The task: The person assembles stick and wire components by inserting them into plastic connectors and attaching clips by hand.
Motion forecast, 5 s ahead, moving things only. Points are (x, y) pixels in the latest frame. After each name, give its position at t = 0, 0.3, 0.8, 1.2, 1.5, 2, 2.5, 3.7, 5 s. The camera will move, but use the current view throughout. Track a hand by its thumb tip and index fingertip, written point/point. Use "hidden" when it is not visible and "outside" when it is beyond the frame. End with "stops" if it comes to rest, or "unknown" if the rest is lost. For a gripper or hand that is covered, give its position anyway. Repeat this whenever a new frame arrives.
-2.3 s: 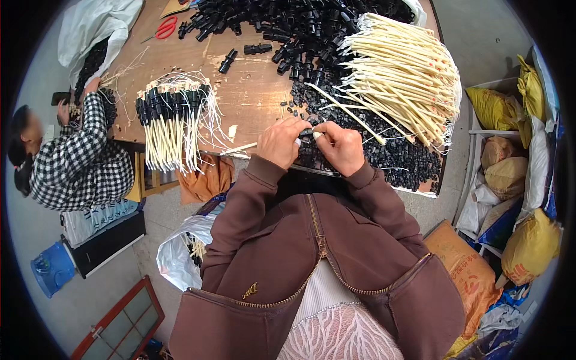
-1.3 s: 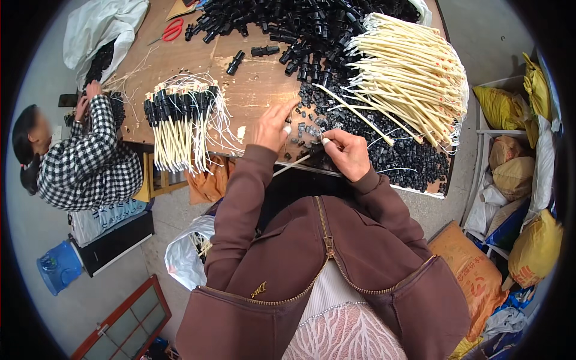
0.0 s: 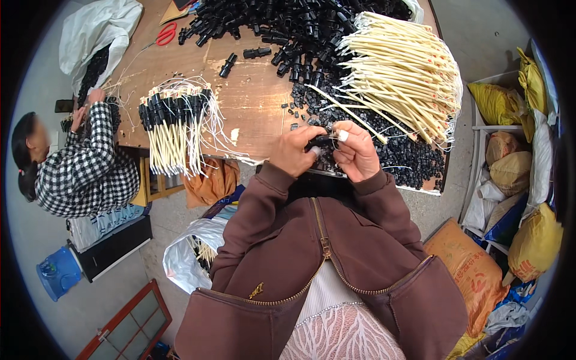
cream wired stick with black connector: (308, 147) (280, 151) (209, 122) (202, 124) stops
cream stick with white wire: (350, 113) (350, 113) (350, 113) (350, 113) (338, 111) (327, 107) (309, 133) (222, 130) (309, 117)
black plastic connector: hidden hidden hidden hidden (287, 72) (267, 102) (289, 129) (238, 109) (354, 117)
left hand: (314, 150)/(322, 131) (306, 146)/(311, 130) (226, 109)/(219, 100) (249, 96)/(249, 81) (285, 79)/(296, 65) (278, 102)/(273, 92) (298, 130)/(301, 118) (227, 133)/(225, 118) (284, 120)/(289, 102)
right hand: (341, 133)/(337, 127) (328, 149)/(319, 136) (320, 133)/(314, 124) (343, 129)/(345, 119) (363, 127)/(364, 124) (348, 128)/(348, 124) (341, 146)/(335, 135) (269, 115)/(272, 91) (354, 123)/(357, 108)

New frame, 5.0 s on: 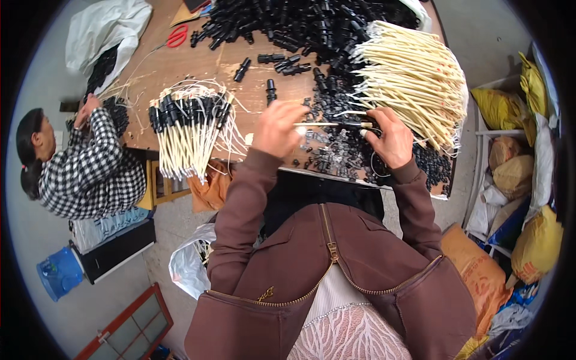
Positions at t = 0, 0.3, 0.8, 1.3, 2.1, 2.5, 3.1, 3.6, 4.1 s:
cream stick with white wire: (328, 124) (321, 122) (285, 131) (302, 142) (288, 149) (288, 151) (306, 161) (306, 160) (295, 162)
black plastic connector: (367, 125) (349, 127) (292, 117) (311, 130) (318, 141) (317, 145) (333, 152) (331, 152) hidden
left hand: (300, 127)/(305, 109) (336, 131)/(347, 113) (294, 120)/(301, 117) (322, 137)/(321, 128) (307, 149)/(319, 136) (313, 144)/(315, 141) (273, 130)/(276, 120) (279, 123)/(280, 110) (333, 150)/(343, 145)
right hand: (368, 131)/(371, 116) (363, 134)/(365, 123) (351, 140)/(344, 133) (324, 149)/(330, 144) (329, 147)/(325, 139) (329, 149)/(323, 137) (340, 141)/(340, 146) (337, 141)/(336, 146) (331, 145)/(326, 144)

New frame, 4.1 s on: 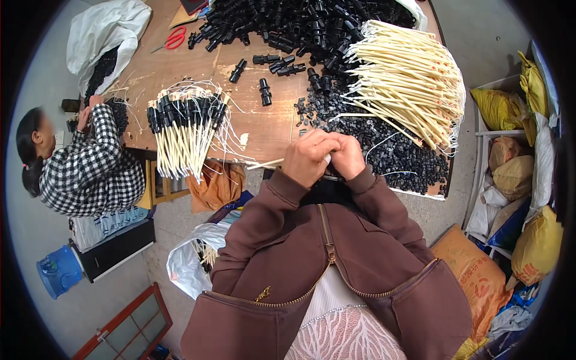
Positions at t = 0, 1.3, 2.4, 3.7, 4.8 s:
cream stick with white wire: hidden (373, 117) (371, 117) (328, 131) (279, 145)
black plastic connector: (265, 92) (265, 92) (262, 87) (296, 120) (302, 137)
left hand: (326, 149)/(336, 144) (311, 151)/(315, 137) (264, 107)/(275, 92) (293, 123)/(304, 110) (293, 144)/(304, 128)
right hand: (325, 145)/(320, 143) (327, 157)/(327, 146) (358, 128)/(361, 119) (350, 146)/(344, 135) (331, 143)/(330, 139)

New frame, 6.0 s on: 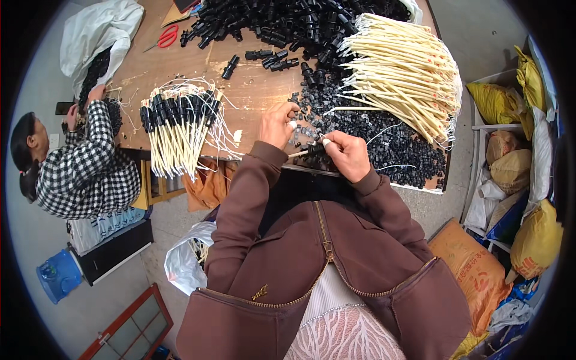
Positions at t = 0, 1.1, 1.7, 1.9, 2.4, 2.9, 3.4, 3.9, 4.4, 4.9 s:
cream stick with white wire: (299, 154) (282, 154) (273, 150) (265, 153) (194, 124) hidden hidden hidden hidden hidden
black plastic connector: (319, 148) (313, 147) (313, 141) (313, 141) (200, 101) hidden hidden hidden hidden hidden
left hand: (290, 121)/(296, 109) (309, 137)/(311, 132) (304, 146)/(309, 130) (300, 149)/(307, 134) (204, 115)/(192, 94) (277, 192)/(268, 179) (271, 192)/(265, 183) (287, 186)/(284, 181) (281, 190)/(280, 182) (284, 192)/(281, 184)
right hand: (327, 144)/(325, 142) (319, 139)/(320, 139) (323, 145)/(318, 134) (313, 147)/(314, 135) (291, 181)/(288, 170) (285, 208)/(284, 204) (286, 194)/(284, 192) (303, 138)/(302, 139) (307, 145)/(308, 140) (307, 160)/(307, 152)

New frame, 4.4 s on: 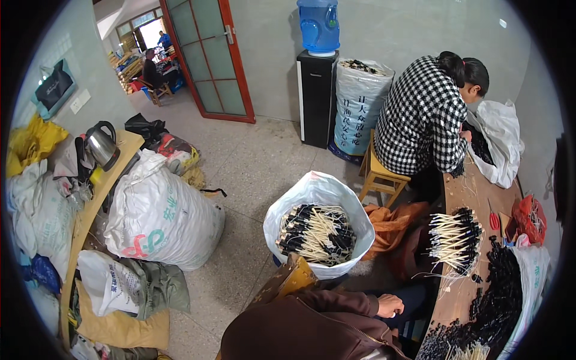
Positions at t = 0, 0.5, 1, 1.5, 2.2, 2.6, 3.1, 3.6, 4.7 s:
left hand: (391, 314)/(398, 313) (389, 316)/(396, 314) (389, 314)/(395, 315) (392, 312)/(394, 313) (390, 311)/(394, 311) (391, 314)/(394, 314) (397, 307)/(403, 307) (449, 254)/(459, 254) (460, 309)/(463, 317)
right hand: (395, 326)/(396, 326) (382, 326)/(386, 325) (382, 325)/(385, 325) (381, 326)/(383, 324) (378, 323)/(381, 323) (381, 325)/(382, 325) (384, 328)/(388, 327) (384, 339)/(389, 336) outside

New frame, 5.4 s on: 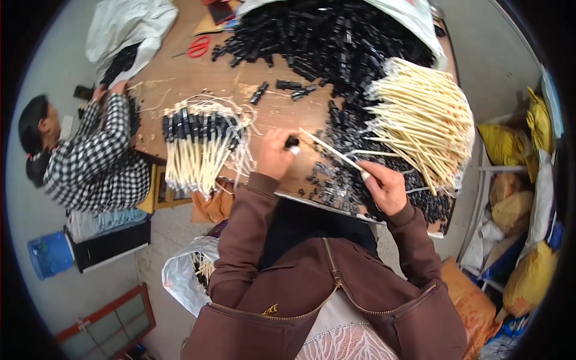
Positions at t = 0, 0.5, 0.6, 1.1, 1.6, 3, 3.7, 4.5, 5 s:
cream stick with white wire: (337, 154) (313, 178) (310, 173) (273, 182) (287, 193) (301, 198) (321, 206) (313, 202) (285, 190)
black plastic connector: (292, 142) (284, 182) (286, 183) (276, 177) (294, 182) (334, 200) (343, 199) (336, 195) (316, 182)
left hand: (294, 148)/(297, 136) (285, 184)/(288, 179) (284, 187)/(287, 180) (281, 184)/(271, 180) (305, 189)/(298, 181) (324, 201)/(339, 180) (316, 187)/(322, 181) (306, 181)/(308, 171) (312, 187)/(313, 180)
right hand: (369, 176)/(361, 162) (338, 175)/(322, 160) (332, 167)/(317, 149) (341, 153)/(333, 148) (310, 196)/(306, 191) (342, 200)/(339, 191) (353, 195)/(349, 192) (343, 185)/(341, 190) (322, 176)/(319, 175)

